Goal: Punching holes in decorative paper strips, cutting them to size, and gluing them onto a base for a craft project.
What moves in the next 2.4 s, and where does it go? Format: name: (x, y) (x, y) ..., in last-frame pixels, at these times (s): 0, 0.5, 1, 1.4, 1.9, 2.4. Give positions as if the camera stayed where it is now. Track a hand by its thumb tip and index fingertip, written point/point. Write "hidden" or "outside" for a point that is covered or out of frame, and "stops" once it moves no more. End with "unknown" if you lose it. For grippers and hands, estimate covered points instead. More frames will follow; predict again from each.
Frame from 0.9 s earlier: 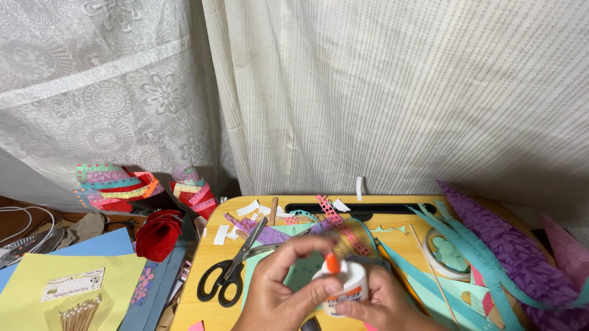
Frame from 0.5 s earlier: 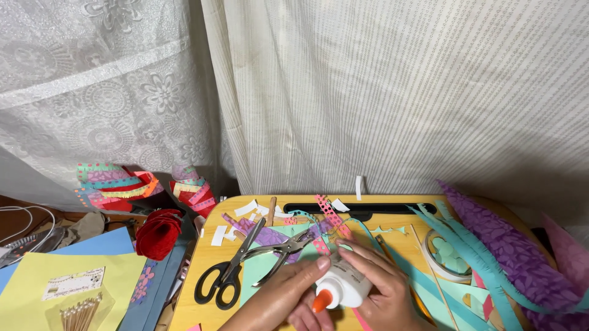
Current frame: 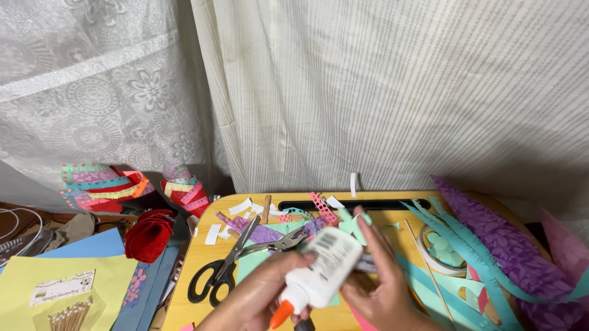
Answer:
white glue bottle with orange tip: (320, 270) (273, 214) (278, 218) stops
mint green paper flower cutout: (354, 224) (337, 255) (330, 260) stops
left hand: (314, 258)/(323, 265) (289, 230)/(286, 217) (306, 241)/(302, 231) stops
right hand: (340, 274)/(361, 218) (340, 264)/(336, 239) (333, 269)/(330, 251) stops

